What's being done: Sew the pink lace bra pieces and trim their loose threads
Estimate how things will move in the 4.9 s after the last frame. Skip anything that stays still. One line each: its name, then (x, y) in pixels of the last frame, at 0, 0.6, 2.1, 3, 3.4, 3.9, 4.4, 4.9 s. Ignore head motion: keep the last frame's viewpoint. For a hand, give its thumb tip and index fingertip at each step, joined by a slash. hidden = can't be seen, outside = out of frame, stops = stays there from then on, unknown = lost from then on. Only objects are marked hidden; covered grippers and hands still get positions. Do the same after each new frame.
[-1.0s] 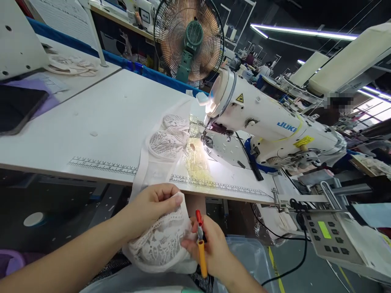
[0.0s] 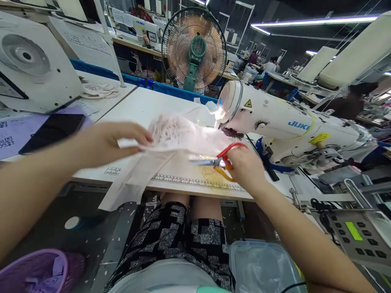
scissors with orange and red handles: (219, 163) (217, 195) (239, 182) (231, 171) (196, 207) (181, 201) stops
pink lace bra: (168, 145) (173, 157) (179, 153) (185, 152) (176, 156) (169, 154) (167, 154) (165, 154)
left hand: (145, 145)/(147, 145) (175, 189)/(178, 179) (178, 182)/(190, 175) (178, 180)/(197, 173) (172, 182)/(181, 178) (159, 178)/(166, 180) (148, 171)/(151, 175) (146, 172)/(153, 171)
right hand: (230, 159)/(229, 165) (218, 194)/(215, 182) (238, 191)/(236, 187) (238, 179)/(236, 177) (201, 201)/(199, 203) (187, 198)/(182, 196) (187, 197)/(181, 199) (187, 197)/(181, 200)

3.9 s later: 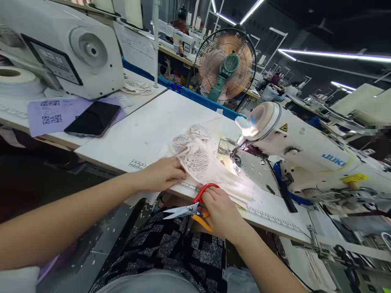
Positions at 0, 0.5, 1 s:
left hand: (180, 180)/(185, 183) (170, 171)/(171, 175) (166, 171)/(173, 171)

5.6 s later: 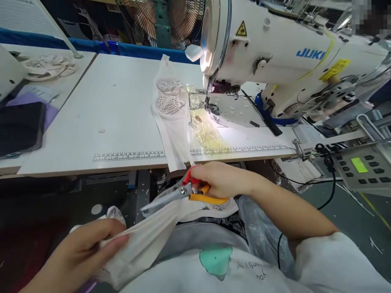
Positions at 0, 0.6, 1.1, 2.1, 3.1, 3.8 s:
scissors with orange and red handles: (186, 190) (179, 198) (181, 183) (174, 185) (198, 209) (214, 195)
pink lace bra: (131, 244) (183, 219) (182, 215) (182, 216) (171, 211) (184, 203)
left hand: (129, 232)/(120, 249) (179, 213)/(180, 210) (182, 200)/(176, 206) (185, 198)/(180, 199) (173, 194)/(168, 202) (202, 201)/(200, 199)
right hand: (201, 192)/(195, 192) (190, 207)/(197, 197) (189, 191)/(200, 182) (186, 195)/(191, 185) (191, 231)/(206, 216) (200, 206)/(207, 196)

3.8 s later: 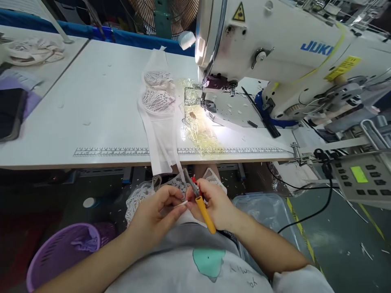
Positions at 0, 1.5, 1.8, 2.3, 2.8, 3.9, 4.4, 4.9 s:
scissors with orange and red handles: (199, 199) (199, 207) (209, 213) (223, 191) (218, 199) (224, 201) (204, 235) (235, 182)
pink lace bra: (165, 208) (160, 213) (175, 214) (191, 204) (185, 213) (179, 210) (150, 223) (181, 203)
left hand: (184, 205)/(184, 203) (138, 203)/(143, 207) (163, 198)/(169, 185) (198, 196)/(202, 188) (199, 193)/(191, 205) (191, 188)/(180, 200) unknown
right hand: (182, 211)/(191, 200) (193, 214)/(197, 209) (198, 221)/(206, 215) (201, 198)/(213, 195) (221, 224)/(220, 210) (205, 212)/(207, 200) (203, 248)/(199, 246) (233, 186)/(239, 188)

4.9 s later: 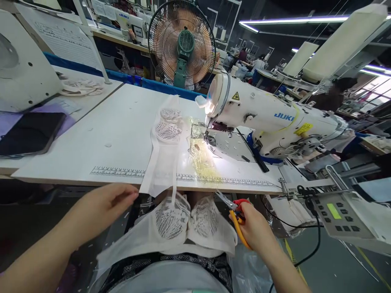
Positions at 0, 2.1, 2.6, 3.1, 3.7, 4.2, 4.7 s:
scissors with orange and red handles: (235, 211) (197, 217) (195, 219) (194, 220) (176, 208) (173, 208) (172, 213)
pink lace bra: (168, 125) (148, 235) (131, 252) (113, 271) (165, 246) (164, 249) (164, 253)
right hand: (233, 215)/(239, 218) (195, 235)/(202, 224) unknown

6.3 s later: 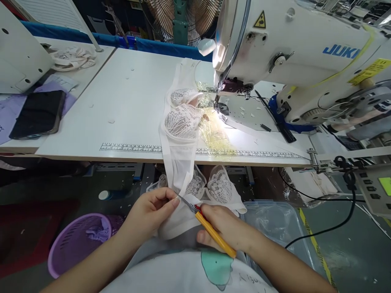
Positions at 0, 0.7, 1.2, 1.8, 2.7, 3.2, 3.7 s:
scissors with orange and red handles: (199, 214) (214, 201) (246, 188) (210, 210) (217, 216) (246, 194) (220, 200)
pink lace bra: (176, 221) (181, 212) (189, 204) (186, 212) (188, 211) (197, 211) (201, 213)
left hand: (184, 200)/(177, 208) (195, 209)/(197, 199) (181, 199)/(179, 205) (177, 211)/(174, 216) (178, 207)/(184, 190) (181, 202)/(187, 186) (208, 208)/(212, 186)
right hand: (191, 240)/(208, 225) (200, 214)/(208, 206) (244, 196)/(244, 192) (209, 214)/(214, 213) (209, 224)/(223, 222) (238, 192)/(241, 192) (201, 207)/(211, 202)

